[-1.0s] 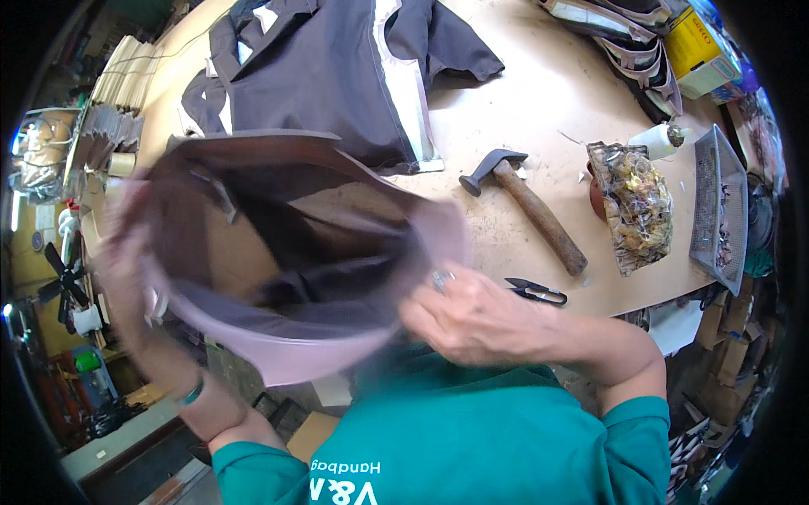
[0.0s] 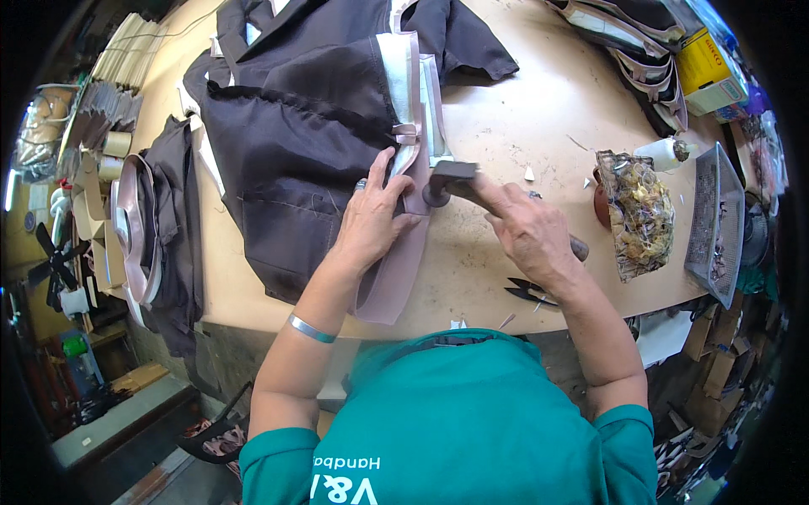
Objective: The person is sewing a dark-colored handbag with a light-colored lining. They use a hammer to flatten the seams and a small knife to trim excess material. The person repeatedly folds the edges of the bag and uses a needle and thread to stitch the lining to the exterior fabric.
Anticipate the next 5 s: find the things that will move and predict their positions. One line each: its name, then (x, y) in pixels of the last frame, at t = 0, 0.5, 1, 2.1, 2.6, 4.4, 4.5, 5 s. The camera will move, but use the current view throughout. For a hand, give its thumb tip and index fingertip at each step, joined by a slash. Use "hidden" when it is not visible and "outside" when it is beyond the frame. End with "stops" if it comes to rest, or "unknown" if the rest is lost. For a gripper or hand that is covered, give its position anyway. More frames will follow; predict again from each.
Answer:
dark bag lining with pink trim and inner pocket: (316, 177) (322, 182) (319, 181) (323, 180) (299, 208) (168, 226) stops
wooden-handled hammer: (496, 206) (498, 222) (494, 244) (528, 194) (536, 210) stops
dark bag lining with pink and white trim: (331, 23) (331, 23) (331, 23) (331, 23) (331, 23) (360, 80) (347, 81) (369, 173)
left hand: (411, 221)/(408, 189) (412, 246)/(409, 191) (408, 222)/(412, 191) (387, 202)/(397, 165) (133, 266)/(128, 240) (300, 135)/(295, 148) (311, 127)/(331, 130) (283, 237)/(272, 238)
right hand: (496, 214)/(481, 180) (502, 228)/(466, 198) (493, 246)/(456, 222) (529, 218)/(532, 186) (468, 228)/(464, 219) outside (414, 344)/(376, 301) (453, 178)/(452, 138)

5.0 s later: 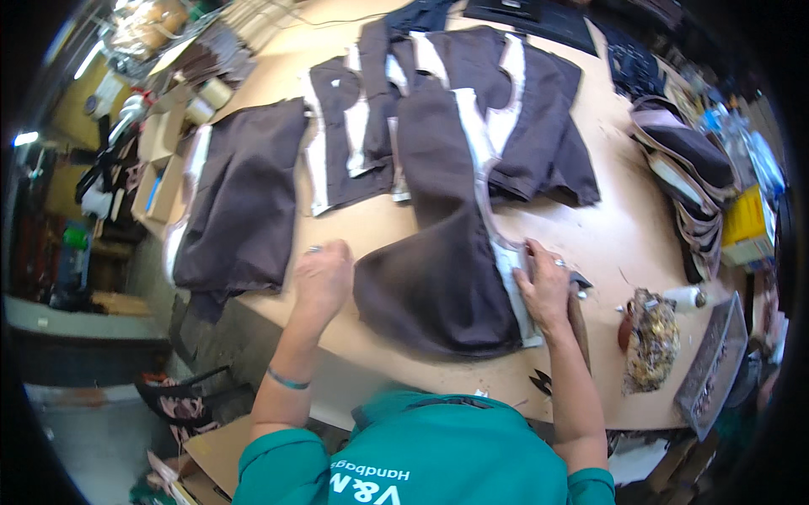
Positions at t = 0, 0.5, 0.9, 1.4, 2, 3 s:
dark bag lining with pink and white trim: (445, 240) (452, 232) (459, 243) (498, 248) (489, 291) (478, 282)
black thread snips: (542, 383) (542, 383) (542, 383) (539, 379) (561, 375) hidden
left hand: (364, 267)/(353, 264) (499, 290)/(489, 274) (484, 281)/(481, 274) (473, 352)/(472, 344) (516, 369)/(513, 348) (520, 359)/(524, 350)
right hand: (518, 273)/(530, 240) (512, 286)/(506, 257) (515, 297)/(518, 261) (537, 355)/(541, 334) (561, 369)/(540, 361) (545, 361)/(520, 366)

